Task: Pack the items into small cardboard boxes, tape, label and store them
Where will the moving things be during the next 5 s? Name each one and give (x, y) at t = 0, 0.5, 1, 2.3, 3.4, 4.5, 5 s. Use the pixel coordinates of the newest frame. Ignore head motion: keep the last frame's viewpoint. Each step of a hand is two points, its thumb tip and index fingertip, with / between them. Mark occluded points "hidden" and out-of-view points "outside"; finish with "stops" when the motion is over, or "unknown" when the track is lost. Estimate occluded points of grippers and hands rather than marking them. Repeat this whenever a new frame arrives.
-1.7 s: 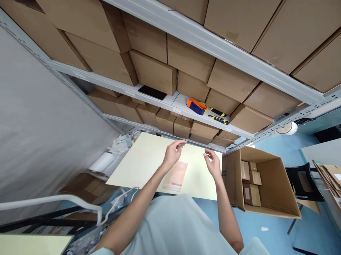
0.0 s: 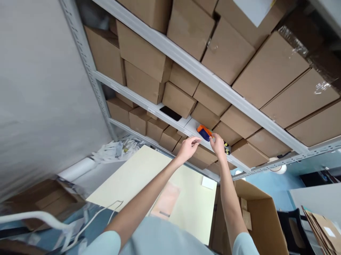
yellow and black utility knife: (227, 151) (227, 151) (227, 151) (217, 143) (183, 184) (160, 202) (149, 224)
left hand: (197, 143)/(201, 141) (183, 146)/(188, 144) (176, 156)/(181, 153) (192, 158)/(196, 156) (163, 187)/(163, 188) (166, 185)/(163, 187) (167, 185)/(163, 185)
right hand: (210, 137)/(210, 134) (205, 138)/(207, 134) (205, 137)/(208, 134) (218, 146)/(220, 142) (181, 185)/(185, 181) (159, 205)/(161, 201) (146, 234)/(150, 223)

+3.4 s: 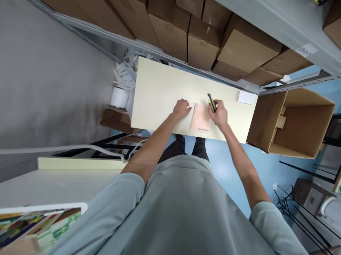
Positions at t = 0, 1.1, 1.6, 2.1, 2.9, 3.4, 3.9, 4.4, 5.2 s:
pink notebook in translucent wrap: (201, 118) (201, 118) (201, 118) (201, 118) (201, 118) (201, 118) (203, 118) (201, 118) (188, 106)
yellow and black utility knife: (212, 103) (191, 120) (188, 135) (200, 137) (313, 8) (312, 16) stops
left hand: (189, 107)/(189, 106) (191, 103)/(189, 105) (193, 103)/(188, 103) (196, 107)/(192, 107) (281, 59)/(286, 57) (188, 117)/(189, 115) (195, 125)/(195, 121) (179, 120)/(181, 115) (171, 103)/(176, 108)
right hand: (210, 105)/(213, 99) (191, 122)/(192, 119) (189, 140)/(189, 133) (199, 141)/(201, 135) (306, 16)/(296, 10) (238, 92)/(236, 87) unknown

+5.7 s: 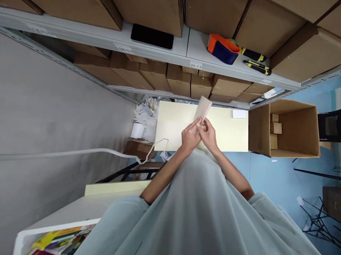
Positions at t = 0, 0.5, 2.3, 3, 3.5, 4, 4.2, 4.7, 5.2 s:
pink notebook in translucent wrap: (202, 113) (200, 121) (165, 114) (168, 112) stops
right hand: (197, 124)/(198, 116) (210, 120)/(213, 129) (173, 115)/(176, 114) (170, 115)/(174, 114) (150, 159)/(151, 153) (146, 246)/(147, 235) outside outside outside

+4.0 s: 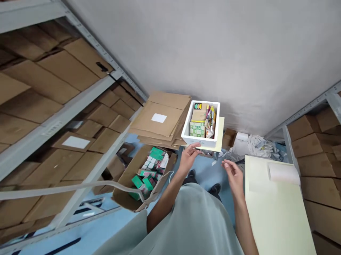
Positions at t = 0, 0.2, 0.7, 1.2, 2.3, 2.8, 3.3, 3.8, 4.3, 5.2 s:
small cardboard box with white label: (160, 115) (160, 115) (160, 115) (159, 114) (205, 135) (246, 208) outside outside (306, 243) outside
left hand: (200, 150)/(199, 144) (178, 150)/(179, 144) (150, 136)/(149, 134) (148, 132)/(148, 132) (169, 135)/(178, 134) (213, 179)/(220, 179) outside/(287, 247) (311, 216)/(314, 206) (310, 205)/(318, 210) (340, 228)/(337, 226)
right hand: (225, 163)/(223, 161) (199, 154)/(199, 153) (156, 139)/(163, 138) (155, 135)/(161, 136) (223, 179)/(239, 186) outside unknown

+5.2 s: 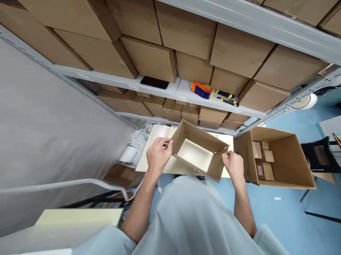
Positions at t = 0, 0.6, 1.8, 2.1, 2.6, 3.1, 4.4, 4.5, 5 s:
small cardboard box with white label: (198, 150) (196, 145) (195, 147) (195, 149) (197, 149) (198, 147) (186, 150) (184, 150) (186, 152)
left hand: (170, 142)/(171, 142) (177, 153)/(179, 153) (186, 137)/(181, 129) (184, 140)/(183, 139) (186, 144)/(183, 140) (187, 143)/(182, 140) (183, 144)/(183, 139) (183, 139)/(184, 134) (182, 114)/(194, 105)
right hand: (226, 154)/(224, 159) (212, 148)/(213, 145) (218, 142)/(218, 139) (215, 149)/(216, 147) (213, 149)/(215, 144) (213, 148)/(214, 144) (210, 148)/(213, 144) (209, 143)/(211, 137) (200, 94)/(203, 88)

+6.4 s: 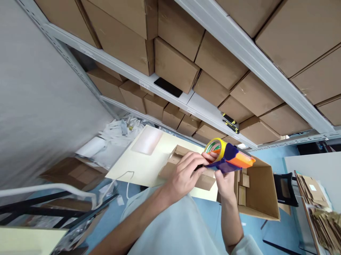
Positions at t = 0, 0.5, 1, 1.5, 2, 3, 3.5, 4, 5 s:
small cardboard box with white label: (184, 167) (184, 167) (184, 167) (184, 167) (184, 167) (185, 164) (185, 166) (187, 168) (192, 169)
orange and blue tape dispenser: (228, 157) (204, 160) (209, 168) (203, 178) (190, 202) (202, 168) (198, 169) (196, 169) (220, 178)
left hand: (204, 165)/(209, 165) (172, 171)/(175, 158) (172, 179)/(179, 176) (168, 186)/(176, 188) (160, 191)/(160, 196) (169, 158)/(168, 162) (170, 154)/(166, 159) (172, 159)/(169, 160) (174, 157)/(175, 162)
right hand: (211, 170)/(207, 159) (200, 170)/(199, 174) (206, 174)/(201, 177) (200, 187)/(201, 190) (184, 213)/(193, 207) (198, 169)/(206, 173) (194, 170)/(202, 174) (191, 170)/(201, 176) (218, 181)/(227, 189)

